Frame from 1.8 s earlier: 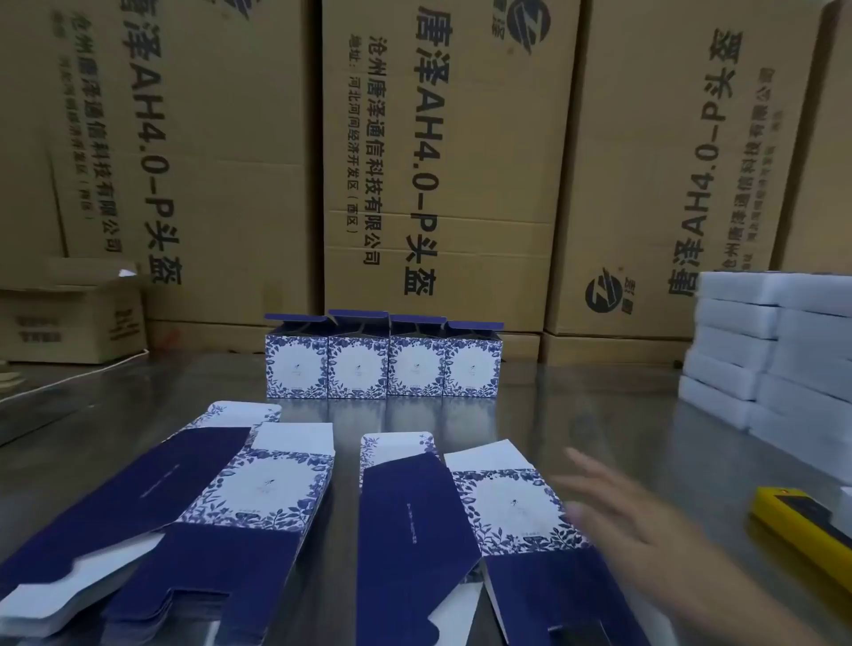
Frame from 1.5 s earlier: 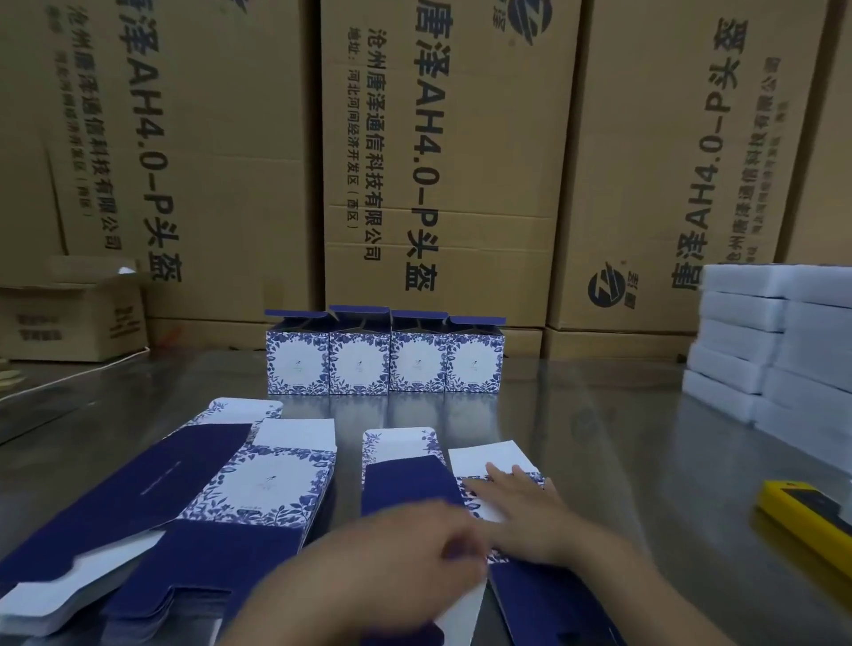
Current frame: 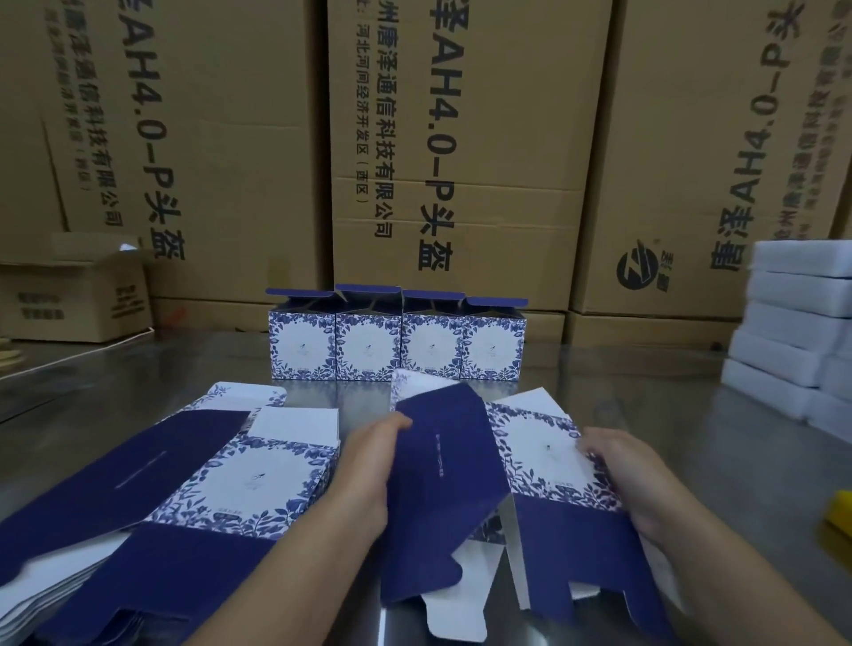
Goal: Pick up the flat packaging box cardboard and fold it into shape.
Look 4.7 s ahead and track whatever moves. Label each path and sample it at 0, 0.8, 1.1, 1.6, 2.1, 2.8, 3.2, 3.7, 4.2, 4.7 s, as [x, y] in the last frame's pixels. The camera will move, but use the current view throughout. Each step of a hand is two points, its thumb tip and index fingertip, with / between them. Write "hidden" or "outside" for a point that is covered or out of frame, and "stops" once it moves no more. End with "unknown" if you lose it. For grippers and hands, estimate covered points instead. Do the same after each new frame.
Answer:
navy and white floral packaging box: [503, 495] [487, 464] [486, 470] [489, 452] [490, 451] [498, 460] [494, 459] [505, 440] [492, 438] [495, 440]
left hand: [413, 423]/[420, 426] [400, 390]/[441, 422] [393, 375]/[415, 385] [384, 383]/[405, 383] [399, 376]/[409, 388] [424, 397]/[440, 416] [415, 403]/[425, 416] [413, 406]/[429, 415] [432, 401]/[428, 389] [433, 412]/[452, 425]
right hand: [574, 455]/[571, 449] [530, 415]/[495, 428] [535, 446]/[542, 433] [545, 452]/[532, 434] [553, 430]/[527, 435] [553, 426]/[528, 430] [549, 439]/[530, 437] [616, 382]/[565, 375] [556, 406]/[521, 385] [541, 413]/[505, 405]

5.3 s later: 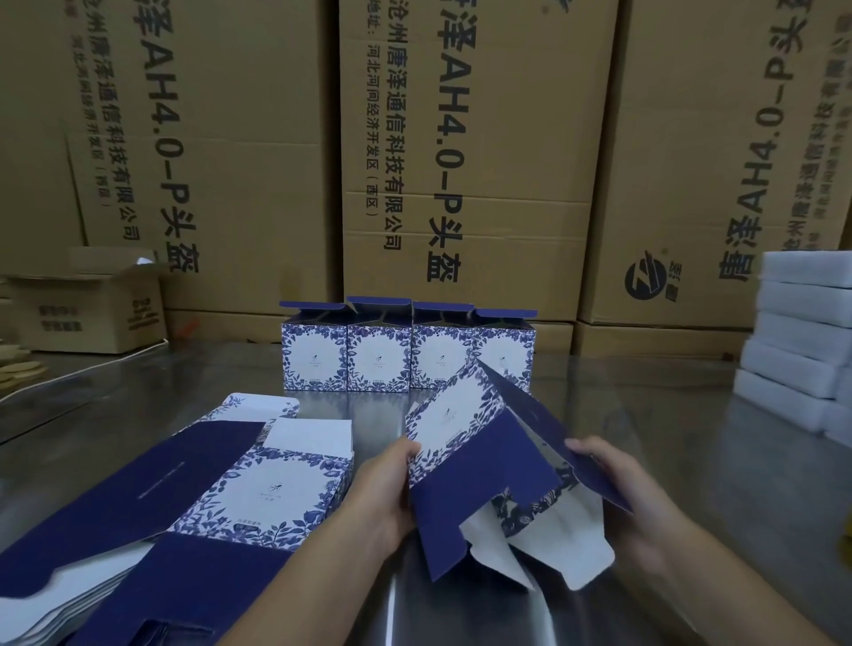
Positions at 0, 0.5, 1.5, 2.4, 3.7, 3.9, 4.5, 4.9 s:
navy and white floral packaging box: [503, 466] [505, 496] [511, 495] [498, 463] [499, 459] [502, 459] [513, 480] [514, 482]
left hand: [427, 457]/[439, 454] [442, 472]/[439, 469] [436, 456]/[440, 469] [433, 459]/[458, 414] [433, 439]/[449, 412] [436, 446]/[457, 424] [487, 448]/[493, 418] [485, 448]/[495, 424]
right hand: [561, 451]/[532, 456] [549, 489]/[544, 497] [551, 479]/[545, 490] [552, 434]/[531, 441] [561, 450]/[540, 428] [566, 458]/[539, 446] [553, 459]/[545, 435] [538, 458]/[534, 433]

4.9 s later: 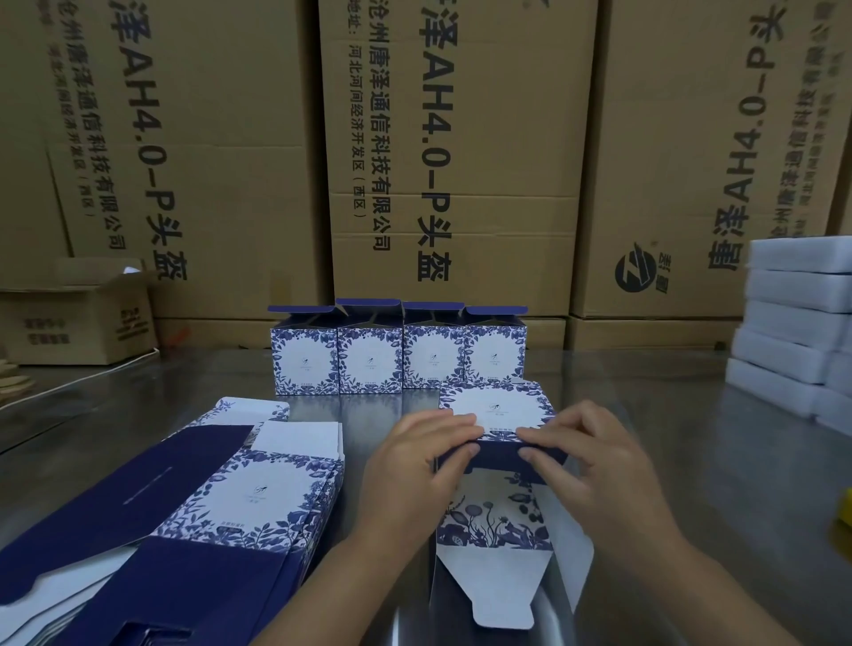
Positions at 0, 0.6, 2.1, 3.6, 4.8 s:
navy and white floral packaging box: [503, 480] [502, 486] [497, 475] [501, 484] [481, 452]
left hand: [474, 446]/[482, 422] [502, 454]/[508, 430] [449, 437]/[458, 418] [474, 446]/[479, 427] [412, 414]/[428, 402]
right hand: [527, 455]/[522, 429] [508, 458]/[504, 443] [548, 445]/[552, 425] [534, 440]/[530, 431] [557, 410]/[528, 394]

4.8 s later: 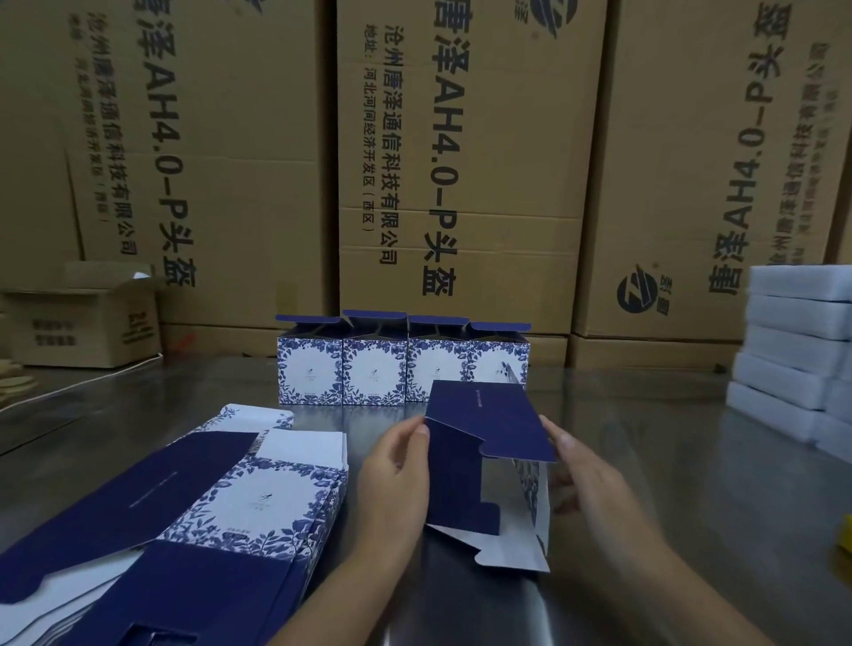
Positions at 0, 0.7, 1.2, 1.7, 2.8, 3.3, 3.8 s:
navy and white floral packaging box: [486, 466] [484, 470] [484, 473] [485, 476] [492, 482] stops
left hand: [418, 426]/[435, 415] [446, 447]/[454, 417] [440, 437]/[456, 429] [477, 470]/[467, 436] [492, 474]/[488, 440] stops
right hand: [563, 426]/[533, 410] [537, 479]/[521, 419] [546, 476]/[512, 456] [541, 484]/[513, 475] [533, 467]/[537, 454] [536, 467]/[533, 446] [531, 470]/[531, 453]

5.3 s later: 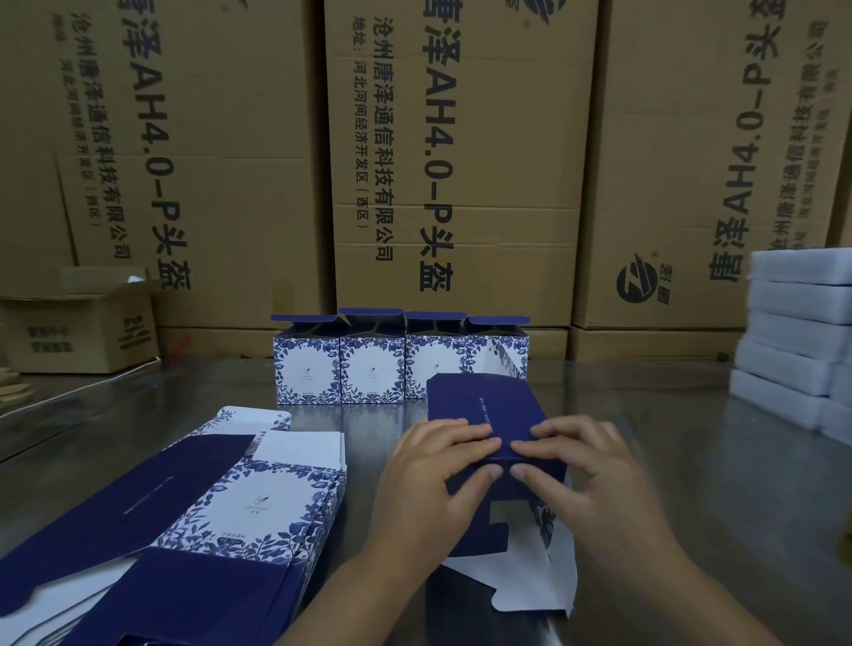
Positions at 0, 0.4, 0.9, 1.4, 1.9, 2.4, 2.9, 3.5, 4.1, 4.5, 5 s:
navy and white floral packaging box: [498, 474] [499, 475] [499, 476] [499, 477] [497, 479] [503, 481] [508, 478] [502, 480] [485, 483] [455, 469] [456, 437]
left hand: [500, 463]/[501, 432] [501, 462]/[503, 435] [482, 458]/[491, 424] [479, 454]/[490, 429] [461, 448]/[474, 423] [483, 458]/[488, 436] [498, 474]/[494, 444] [512, 507]/[494, 443] [489, 489]/[475, 433] [446, 442]/[426, 413] [439, 425]/[404, 407]
right hand: [514, 474]/[508, 449] [514, 473]/[510, 453] [514, 474]/[510, 448] [519, 470]/[512, 449] [528, 464]/[515, 446] [515, 473]/[509, 448] [518, 471]/[514, 454] [513, 482]/[511, 443] [545, 429]/[528, 426] [560, 426]/[523, 457] [534, 432]/[505, 437]

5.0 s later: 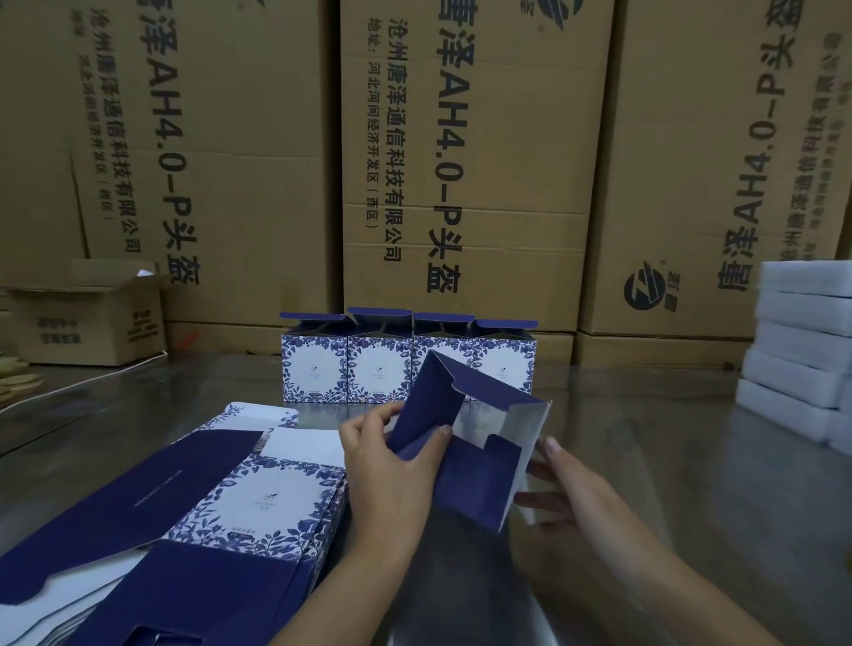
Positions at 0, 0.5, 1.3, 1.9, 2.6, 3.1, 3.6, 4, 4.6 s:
navy and white floral packaging box: [466, 440] [471, 455] [471, 451] [480, 451] [509, 451] [501, 456] [502, 456] [518, 469] [530, 472]
left hand: [450, 427]/[416, 408] [481, 462]/[425, 445] [483, 460]/[451, 443] [483, 468]/[437, 446] [498, 528]/[484, 532] [414, 434]/[423, 423] [498, 459]/[484, 393] [482, 493]/[507, 417] [476, 502]/[510, 432]
right hand: [545, 436]/[515, 441] [533, 457]/[519, 416] [518, 485]/[514, 425] [525, 474]/[526, 413] [579, 434]/[550, 410] [582, 436]/[541, 414] [576, 437]/[537, 416] [571, 444]/[540, 423] [536, 480]/[536, 433]

